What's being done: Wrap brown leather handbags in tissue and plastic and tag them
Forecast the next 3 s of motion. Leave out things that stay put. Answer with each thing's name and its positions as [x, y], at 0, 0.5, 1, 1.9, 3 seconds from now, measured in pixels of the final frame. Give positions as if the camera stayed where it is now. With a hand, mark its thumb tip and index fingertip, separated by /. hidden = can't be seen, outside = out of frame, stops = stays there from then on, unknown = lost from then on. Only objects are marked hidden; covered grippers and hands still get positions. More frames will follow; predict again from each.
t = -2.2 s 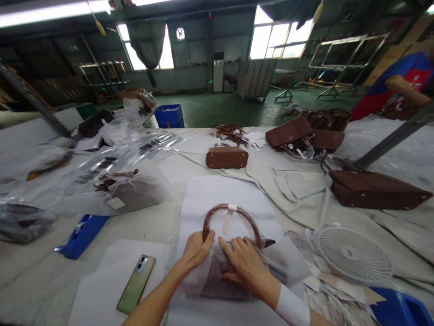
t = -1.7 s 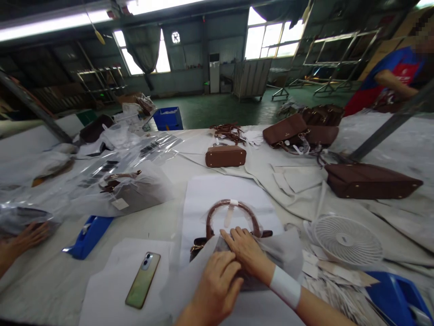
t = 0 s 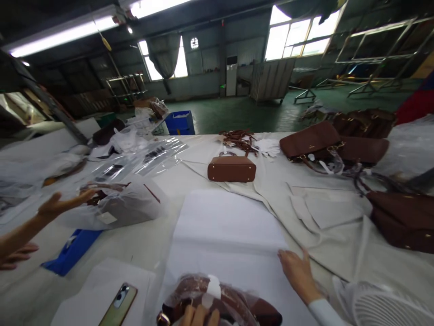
brown leather handbag: hidden [203, 270] [207, 301] outside outside
translucent white tissue sheet: [227, 263] [215, 243] [215, 255] outside outside
right hand: [285, 258]/[276, 253] [236, 219]/[233, 220] [228, 224]/[228, 223] [240, 318]/[231, 296] outside

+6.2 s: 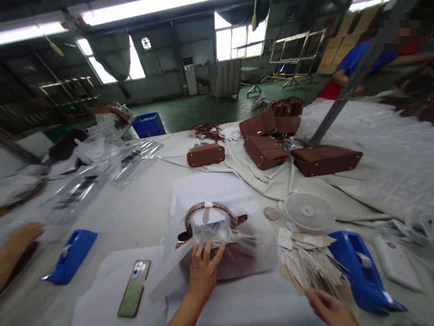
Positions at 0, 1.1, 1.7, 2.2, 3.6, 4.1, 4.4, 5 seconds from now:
brown leather handbag: [218, 251] [212, 249] [213, 248] [213, 251] [217, 249] [220, 249] [220, 250] [209, 249]
left hand: [215, 258]/[224, 245] [213, 244]/[217, 231] [213, 245]/[217, 233] [212, 241]/[216, 234] [213, 238]/[212, 238] [214, 239]/[213, 238] [196, 239]/[190, 227] [211, 271]/[213, 272]

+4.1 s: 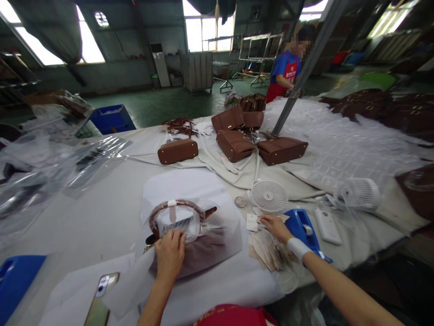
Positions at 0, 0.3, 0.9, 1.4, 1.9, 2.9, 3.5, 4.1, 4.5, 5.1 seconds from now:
brown leather handbag: [190, 244] [188, 247] [178, 247] [177, 244] [179, 244] [172, 244] [165, 244] stops
translucent white tissue sheet: [205, 246] [204, 248] [195, 250] [187, 249] [191, 248] [185, 247] stops
white paper hang tag: hidden [266, 221] hidden hidden [186, 257] hidden [184, 258] [172, 260] [163, 262] [165, 260]
left hand: [183, 236]/[184, 235] [162, 240]/[155, 229] [181, 268]/[183, 268] [160, 242]/[158, 243] [159, 245]/[161, 244] [155, 245]/[159, 248] [137, 241]/[142, 247] [156, 252]/[157, 260] [156, 248]/[156, 246] [162, 246]/[166, 247]

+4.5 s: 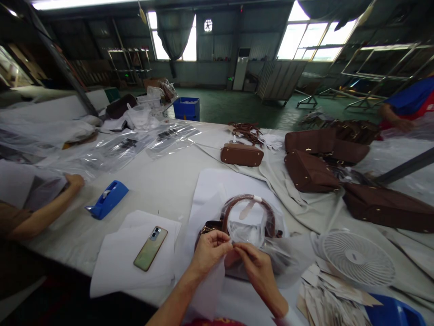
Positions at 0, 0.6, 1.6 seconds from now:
left hand: [231, 242]/[228, 239] [234, 242]/[234, 245] [233, 246]/[231, 250]

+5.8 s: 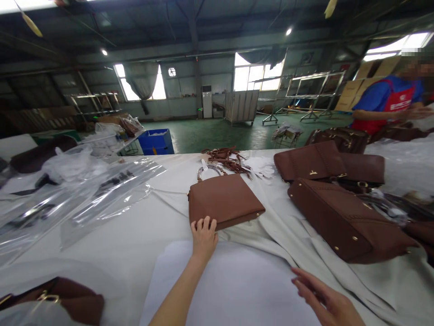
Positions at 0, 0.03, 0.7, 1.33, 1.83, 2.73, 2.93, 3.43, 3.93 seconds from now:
brown leather handbag: [224, 201] [225, 201] [229, 226] hidden hidden hidden hidden hidden hidden
left hand: [216, 233]/[216, 220] [216, 235]/[217, 223] [225, 271]/[222, 255] unknown
right hand: [298, 285]/[291, 269] [294, 277]/[289, 262] [243, 156]/[219, 162] [298, 23]/[254, 71] unknown

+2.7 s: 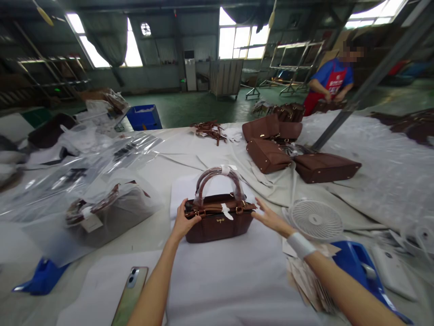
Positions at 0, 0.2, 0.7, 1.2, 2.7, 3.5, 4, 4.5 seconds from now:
brown leather handbag: [218, 220] [220, 223] [225, 227] [224, 225] [222, 228] stops
left hand: [199, 215]/[188, 199] [202, 222]/[188, 203] [205, 222]/[192, 210] [203, 220]/[191, 211] [219, 270]/[216, 256] unknown
right hand: [249, 207]/[254, 191] [244, 222]/[253, 205] [249, 228]/[258, 211] [255, 226]/[263, 210] outside unknown

